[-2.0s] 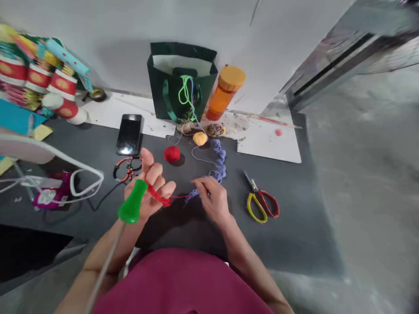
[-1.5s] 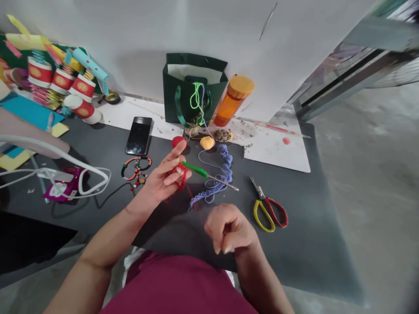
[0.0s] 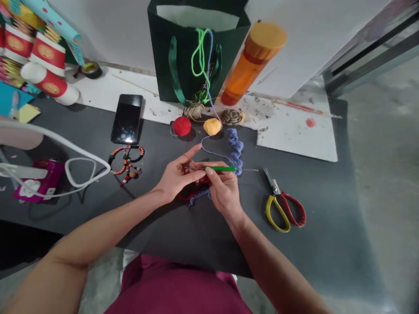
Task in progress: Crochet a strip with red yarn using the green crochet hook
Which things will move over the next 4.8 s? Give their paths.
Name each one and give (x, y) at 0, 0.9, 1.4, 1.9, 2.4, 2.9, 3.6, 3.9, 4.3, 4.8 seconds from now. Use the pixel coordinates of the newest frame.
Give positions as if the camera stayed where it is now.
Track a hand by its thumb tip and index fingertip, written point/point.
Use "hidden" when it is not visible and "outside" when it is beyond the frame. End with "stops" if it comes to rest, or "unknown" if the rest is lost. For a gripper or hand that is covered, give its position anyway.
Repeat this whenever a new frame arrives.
green crochet hook: (223, 169) (233, 169) (239, 170) (228, 195) (236, 189) (234, 175) (226, 198) (223, 195) (227, 188) (239, 179)
red crocheted yarn strip: (200, 181) (205, 181) (208, 183) (201, 188) (207, 187) (205, 191) (201, 190) (200, 190) (203, 190) (200, 192)
left hand: (208, 172)/(204, 143) (201, 181)/(206, 157) (201, 181)/(207, 160) (201, 181)/(199, 151) (199, 184)/(206, 158) (199, 185)/(206, 162) (201, 183)/(203, 158) (202, 184)/(200, 154) (201, 185)/(204, 160) (200, 184)/(206, 164)
right hand: (206, 166)/(204, 164) (220, 168)/(214, 170) (222, 171)/(217, 173) (206, 185)/(201, 181) (215, 185)/(214, 183) (221, 175)/(217, 176) (203, 187)/(201, 183) (203, 186)/(199, 182) (208, 184)/(206, 181) (225, 177)/(222, 177)

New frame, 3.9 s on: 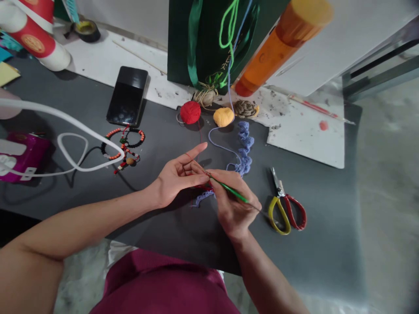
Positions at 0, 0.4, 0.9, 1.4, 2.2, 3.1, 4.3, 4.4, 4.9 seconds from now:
green crochet hook: (234, 193) (239, 185) (254, 176) (238, 177) (254, 169) (243, 190) (248, 183) (248, 185) (243, 196)
red crocheted yarn strip: (207, 185) (210, 185) (206, 187) (212, 190) (216, 182) (212, 182) stops
left hand: (210, 178)/(208, 145) (210, 179)/(213, 152) (208, 177)/(215, 156) (213, 181)/(216, 155) (210, 178)/(217, 154) (211, 178)/(214, 154) (211, 183)/(220, 159) (211, 181)/(219, 158) (213, 183)/(216, 152)
right hand: (209, 181)/(209, 175) (216, 178)/(214, 175) (238, 172)/(233, 172) (222, 174)/(217, 173) (242, 167)/(234, 170) (217, 182)/(211, 178) (227, 178)/(222, 176) (225, 179)/(220, 176) (216, 186)/(217, 179)

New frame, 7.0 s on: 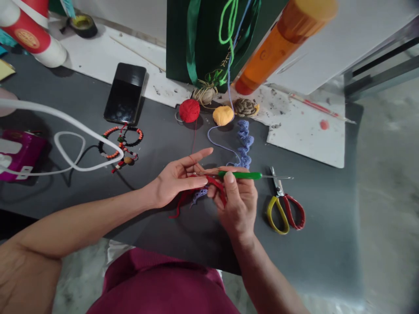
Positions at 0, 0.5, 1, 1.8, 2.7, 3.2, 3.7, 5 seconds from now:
green crochet hook: (242, 175) (253, 170) (257, 171) (227, 198) (248, 171) (227, 201) (248, 180) (250, 172)
red crocheted yarn strip: (213, 182) (213, 182) (213, 182) (198, 188) (211, 184) (200, 188) (209, 183) (212, 179)
left hand: (209, 182)/(214, 151) (207, 180)/(213, 151) (207, 177)/(214, 151) (208, 175)/(207, 143) (207, 182)/(215, 154) stops
right hand: (225, 171)/(219, 173) (241, 167)/(232, 172) (243, 168)/(235, 174) (208, 181)/(201, 177) (236, 169)/(227, 172) (208, 183)/(203, 178) (230, 175)/(224, 173) (238, 169)/(229, 172)

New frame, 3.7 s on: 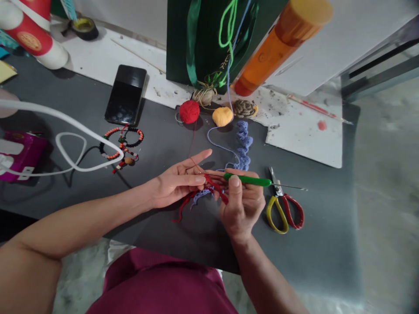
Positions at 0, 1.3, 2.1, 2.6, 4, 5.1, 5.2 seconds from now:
green crochet hook: (247, 180) (249, 172) (254, 171) (255, 173) (254, 186) (234, 203) (240, 198)
right hand: (229, 175)/(224, 174) (238, 169)/(229, 172) (241, 168)/(234, 172) (240, 170)/(234, 174) (231, 181)/(227, 175) (208, 187)/(209, 181) (212, 186)/(213, 181)

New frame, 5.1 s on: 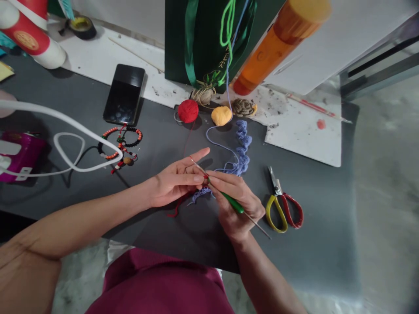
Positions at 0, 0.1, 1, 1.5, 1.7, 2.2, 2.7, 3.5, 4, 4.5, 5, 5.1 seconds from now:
green crochet hook: (232, 202) (239, 198) (253, 174) (239, 180) (243, 181) (241, 188) (250, 173) (245, 171) (249, 169) (253, 171) (250, 192) (246, 193)
right hand: (207, 187)/(208, 181) (211, 186)/(212, 181) (240, 171)/(232, 173) (222, 175)/(217, 174) (221, 176)/(216, 173) (217, 180)/(213, 175) (240, 169)/(229, 171) (233, 167)/(225, 171) (237, 166)/(229, 170) (240, 169)/(232, 172) (222, 183)/(216, 179) (219, 184)/(212, 179)

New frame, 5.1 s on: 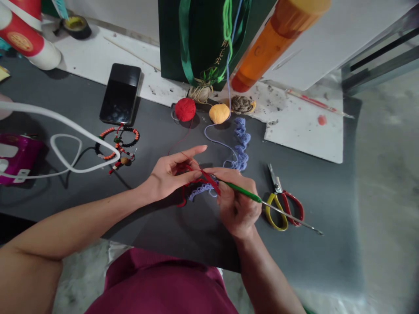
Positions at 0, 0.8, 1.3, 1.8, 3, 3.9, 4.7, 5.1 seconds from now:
green crochet hook: (244, 192) (248, 152) (234, 153) (233, 171) (247, 154) (248, 156) (258, 152) (255, 153)
red crocheted yarn strip: (207, 178) (214, 153) (204, 150) (195, 151) (217, 163) (213, 159) stops
left hand: (207, 176)/(209, 149) (213, 147)/(210, 122) (203, 142)/(197, 122) (206, 153)/(197, 125) (214, 160)/(215, 139) (211, 158)/(206, 132) (210, 157)/(199, 123) (209, 156)/(198, 124)
right hand: (217, 183)/(209, 178) (232, 147)/(222, 147) (215, 149)/(210, 145) (208, 160)/(208, 150) (230, 153)/(225, 155) (232, 151)/(226, 156) (244, 151)/(238, 154) (243, 150)/(235, 155)

